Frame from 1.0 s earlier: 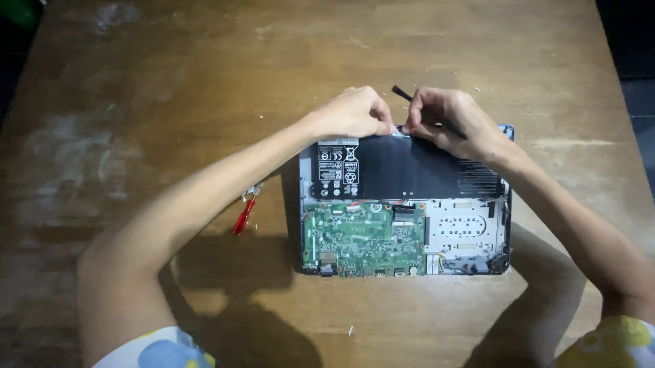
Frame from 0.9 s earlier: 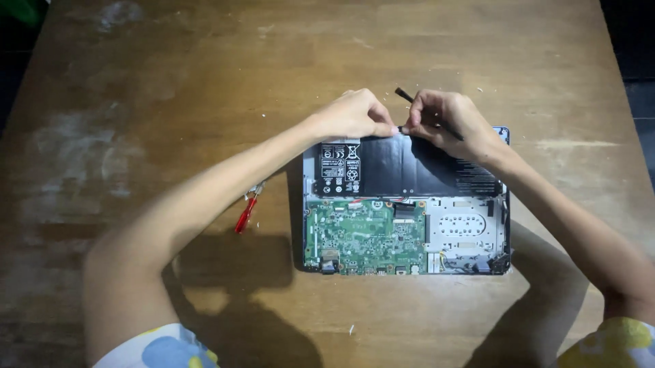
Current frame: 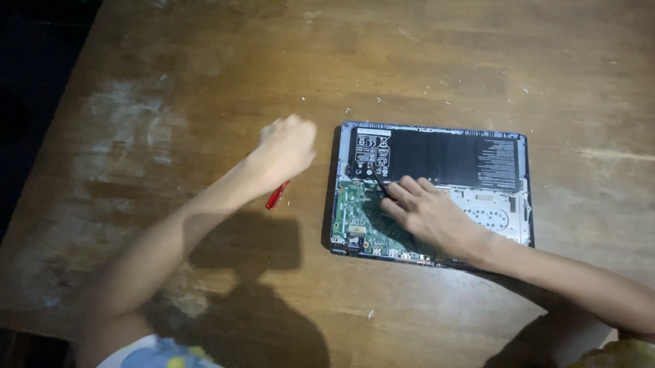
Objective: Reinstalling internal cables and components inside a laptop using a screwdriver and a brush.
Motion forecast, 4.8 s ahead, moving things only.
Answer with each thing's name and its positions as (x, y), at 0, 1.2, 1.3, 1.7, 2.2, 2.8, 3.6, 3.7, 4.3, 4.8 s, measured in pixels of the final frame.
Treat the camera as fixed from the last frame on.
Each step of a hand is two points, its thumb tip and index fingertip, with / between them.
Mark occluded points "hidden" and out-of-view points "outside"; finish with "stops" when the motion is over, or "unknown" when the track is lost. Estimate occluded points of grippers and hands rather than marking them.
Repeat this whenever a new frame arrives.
red-handled screwdriver: (280, 188) (426, 168) (425, 169) (426, 168) (432, 167) (434, 169) (428, 173) (428, 174) (427, 183) (426, 225)
thin black brush: (391, 199) (404, 218) stops
left hand: (310, 154)/(305, 145) (399, 146)/(401, 136) (406, 152)/(400, 139) (405, 153)/(399, 146) (404, 144)/(406, 130) (417, 165)/(411, 140) (412, 175)/(417, 165) (412, 176)/(418, 166) (411, 178)/(417, 154) (418, 221)/(432, 197)
right hand: (392, 209)/(393, 210) (401, 186)/(409, 167) (400, 185)/(409, 167) (401, 188)/(416, 171) (406, 189)/(417, 172) (428, 158)/(430, 148) (419, 160)/(421, 164) (424, 160)/(421, 165) (421, 169)/(424, 166) (440, 175)/(442, 173)

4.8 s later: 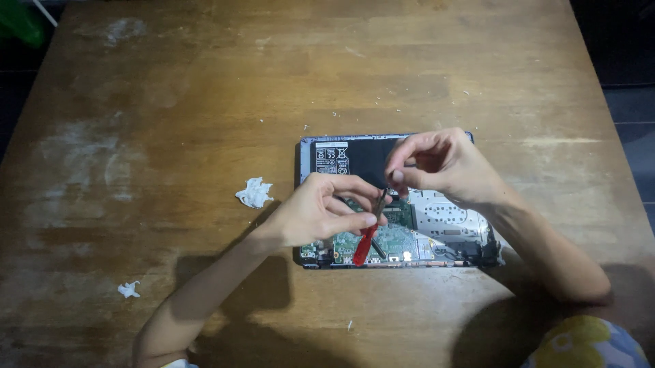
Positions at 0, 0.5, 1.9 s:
red-handled screwdriver: (370, 229) (368, 230) (365, 196)
left hand: (375, 225)/(386, 201) (372, 225)/(385, 201) (362, 187)/(367, 169)
right hand: (390, 179)/(392, 178) (388, 189)/(386, 184) (396, 179)/(394, 143)

